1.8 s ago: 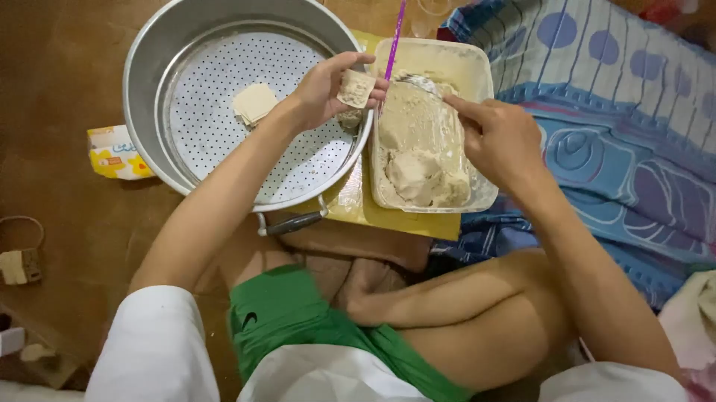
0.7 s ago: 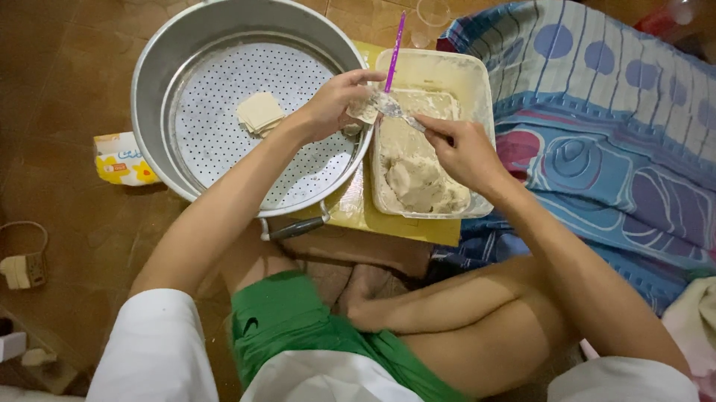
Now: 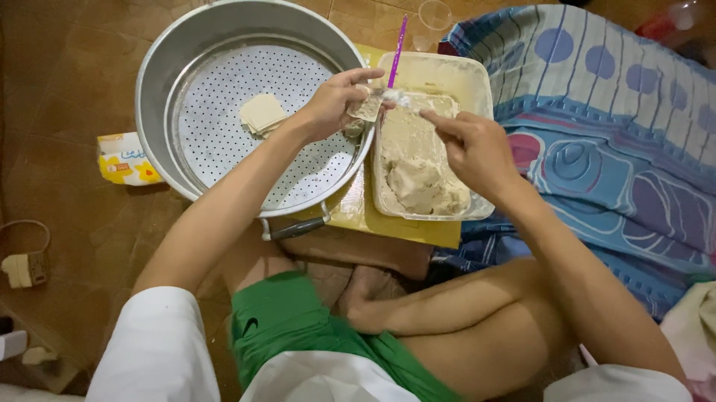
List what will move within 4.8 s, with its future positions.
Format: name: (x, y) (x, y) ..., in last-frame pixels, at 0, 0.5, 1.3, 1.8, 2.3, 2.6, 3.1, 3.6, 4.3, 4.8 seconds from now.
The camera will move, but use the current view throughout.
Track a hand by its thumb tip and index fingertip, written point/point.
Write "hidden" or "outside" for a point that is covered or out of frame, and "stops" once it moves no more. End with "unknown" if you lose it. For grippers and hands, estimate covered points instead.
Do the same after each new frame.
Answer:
metal fork: (411, 105) (400, 112) (404, 114) (404, 110) (403, 114) (406, 115) (453, 130) (451, 157) (452, 152) (439, 157)
left hand: (367, 100)/(387, 75) (374, 87)/(388, 75) (368, 98)/(385, 75) (367, 96)/(383, 72) (379, 92)/(385, 70) (372, 99)/(385, 71) (366, 111)/(374, 81) (364, 112)/(380, 85) (371, 108)/(385, 92) (371, 112)/(385, 90)
right hand: (450, 132)/(424, 112) (439, 137)/(412, 115) (445, 137)/(416, 117) (440, 134)/(416, 115) (438, 137)/(415, 118) (443, 136)/(417, 118) (486, 140)/(465, 134) (471, 163)/(461, 158) (493, 157)/(466, 154) (484, 174)/(445, 158)

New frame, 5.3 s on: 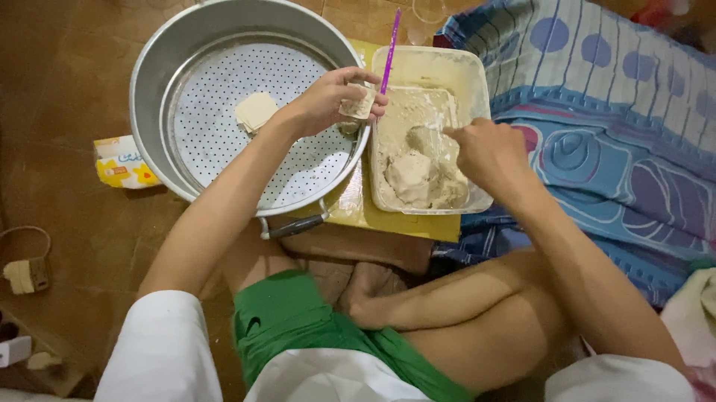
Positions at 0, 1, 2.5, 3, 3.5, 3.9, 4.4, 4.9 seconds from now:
metal fork: (436, 130) (437, 102) (405, 102) (410, 103) (413, 101) (413, 102) (413, 103) (406, 114)
dumpling wrapper with filling: (358, 102) (357, 98) (363, 90) (364, 93) (367, 90) (365, 95) (363, 98) (363, 103)
left hand: (369, 97)/(381, 84) (365, 71)/(382, 78) (366, 91)/(371, 50) (367, 96)/(372, 49) (366, 86)/(371, 44) (368, 93)/(376, 50) (365, 101)/(380, 52) (363, 106)/(375, 52)
right hand: (476, 146)/(445, 128) (467, 119)/(445, 106) (448, 130)/(417, 107) (454, 132)/(421, 108) (454, 128)/(425, 106) (461, 126)/(426, 107) (462, 125)/(425, 108) (458, 132)/(418, 116)

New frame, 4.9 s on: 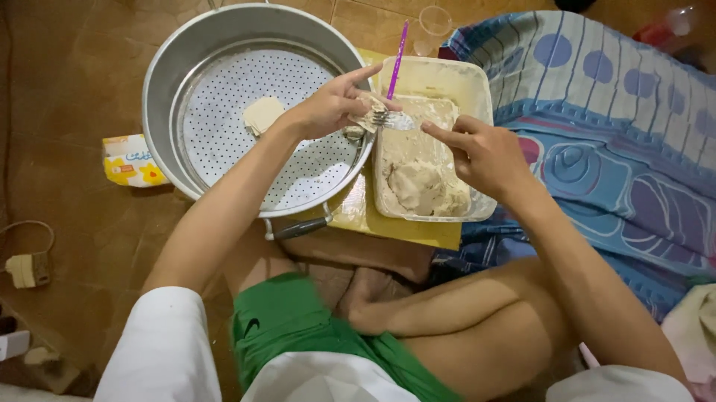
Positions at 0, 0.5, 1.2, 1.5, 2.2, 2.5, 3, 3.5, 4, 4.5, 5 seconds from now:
metal fork: (411, 124) (407, 118) (415, 110) (443, 145) (432, 160) (426, 160) (424, 140) (420, 155) (421, 108) (386, 129) (387, 128)
dumpling wrapper with filling: (369, 112) (369, 103) (369, 103) (355, 92) (339, 121) (343, 125) (341, 125) (342, 124) (345, 122) (349, 122) (350, 118)
left hand: (369, 115)/(382, 63) (372, 105)/(374, 55) (386, 91)/(388, 65) (359, 101)/(360, 58) (343, 114)/(343, 88) (349, 109)/(349, 90) (349, 107)/(346, 88) (353, 104)/(349, 88) (347, 90)/(355, 85) (356, 112)/(362, 82) (350, 106)/(355, 74)
right hand: (461, 143)/(422, 126) (456, 142)/(419, 121) (454, 132)/(425, 114) (488, 155)/(454, 149) (487, 169)/(446, 162) (477, 174)/(436, 156) (469, 152)/(435, 139) (460, 171)/(426, 156) (457, 134)/(432, 113) (434, 155)/(397, 132) (433, 152)/(398, 132)

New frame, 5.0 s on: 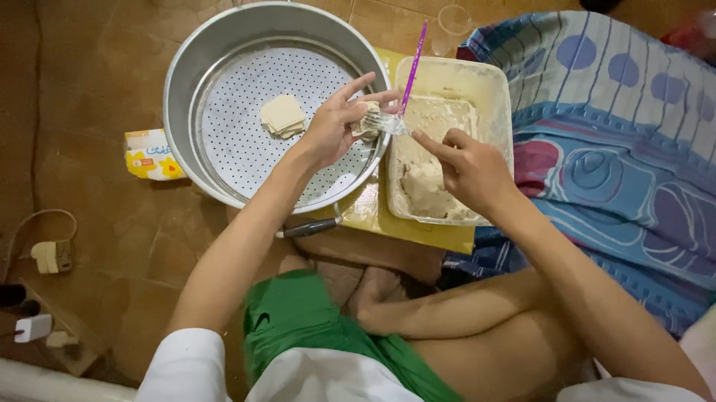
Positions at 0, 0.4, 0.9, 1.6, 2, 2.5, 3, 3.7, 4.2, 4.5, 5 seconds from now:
left hand: (367, 107)/(373, 75) (367, 107)/(372, 72) (366, 101)/(368, 70) (370, 106)/(373, 73) (370, 110)/(372, 72) (371, 112)/(391, 91) (362, 93)/(376, 73) (362, 95)/(373, 72) (361, 96)/(378, 77) (363, 99)/(371, 84) (362, 96)/(373, 72)
right hand: (450, 155)/(415, 134) (443, 156)/(410, 138) (450, 161)/(415, 132) (452, 152)/(418, 130) (459, 150)/(421, 130) (466, 140)/(430, 131) (445, 151)/(413, 137) (444, 157)/(409, 131) (454, 150)/(417, 131) (456, 145)/(422, 127) (445, 153)/(412, 129)

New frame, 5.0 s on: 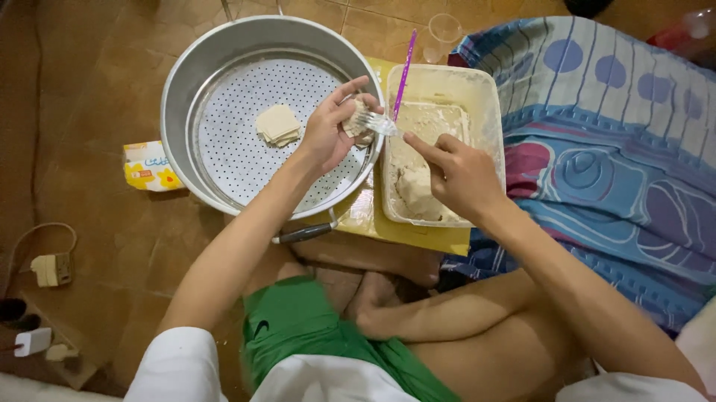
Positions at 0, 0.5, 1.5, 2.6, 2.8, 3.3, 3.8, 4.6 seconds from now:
metal fork: (395, 132) (387, 138) (392, 135) (402, 132) (411, 121) (393, 138) (396, 142) (463, 160)
dumpling wrapper with filling: (356, 117) (356, 119) (359, 124) (360, 117) (360, 116) (352, 128) (355, 134) (358, 124)
left hand: (355, 103)/(364, 80) (352, 101)/(362, 79) (355, 94)/(372, 94) (357, 122)/(366, 90) (358, 125)/(366, 101) (344, 93)/(370, 113) (347, 91)/(375, 124) (368, 131)/(376, 110)
right hand: (436, 156)/(403, 134) (429, 165)/(394, 144) (438, 158)/(398, 139) (452, 145)/(414, 132) (458, 139)/(420, 127) (439, 156)/(402, 142) (442, 159)/(406, 146) (513, 173)/(476, 164)

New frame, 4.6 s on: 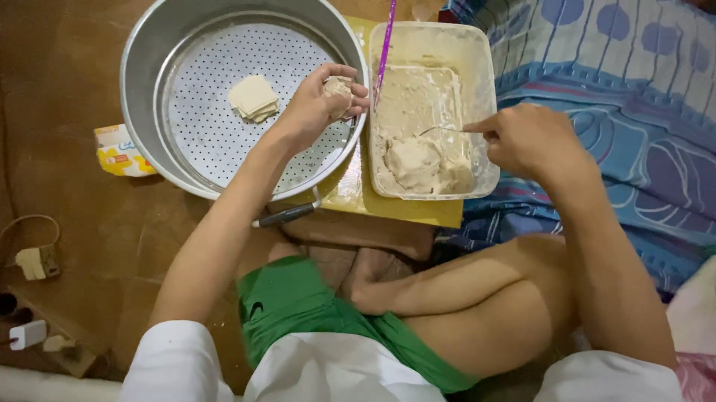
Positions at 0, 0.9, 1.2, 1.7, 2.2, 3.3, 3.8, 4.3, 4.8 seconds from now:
metal fork: (453, 128) (444, 134) (439, 137) (436, 137) (446, 122) (388, 101) (391, 99) (398, 102) (396, 108)
left hand: (349, 101)/(357, 76) (348, 99)/(353, 75) (349, 99)/(352, 75) (349, 100)/(352, 73) (348, 98)/(349, 71) (342, 71)/(359, 64) (347, 86)/(355, 53) (347, 93)/(362, 61) (351, 111)/(363, 57)
right hand: (507, 139)/(467, 132) (487, 141)/(456, 135) (477, 149)/(447, 137) (477, 157)/(456, 149) (492, 138)/(456, 122) (434, 124)/(400, 104) (436, 122)/(401, 101) (451, 119)/(409, 102) (448, 124)/(407, 108)

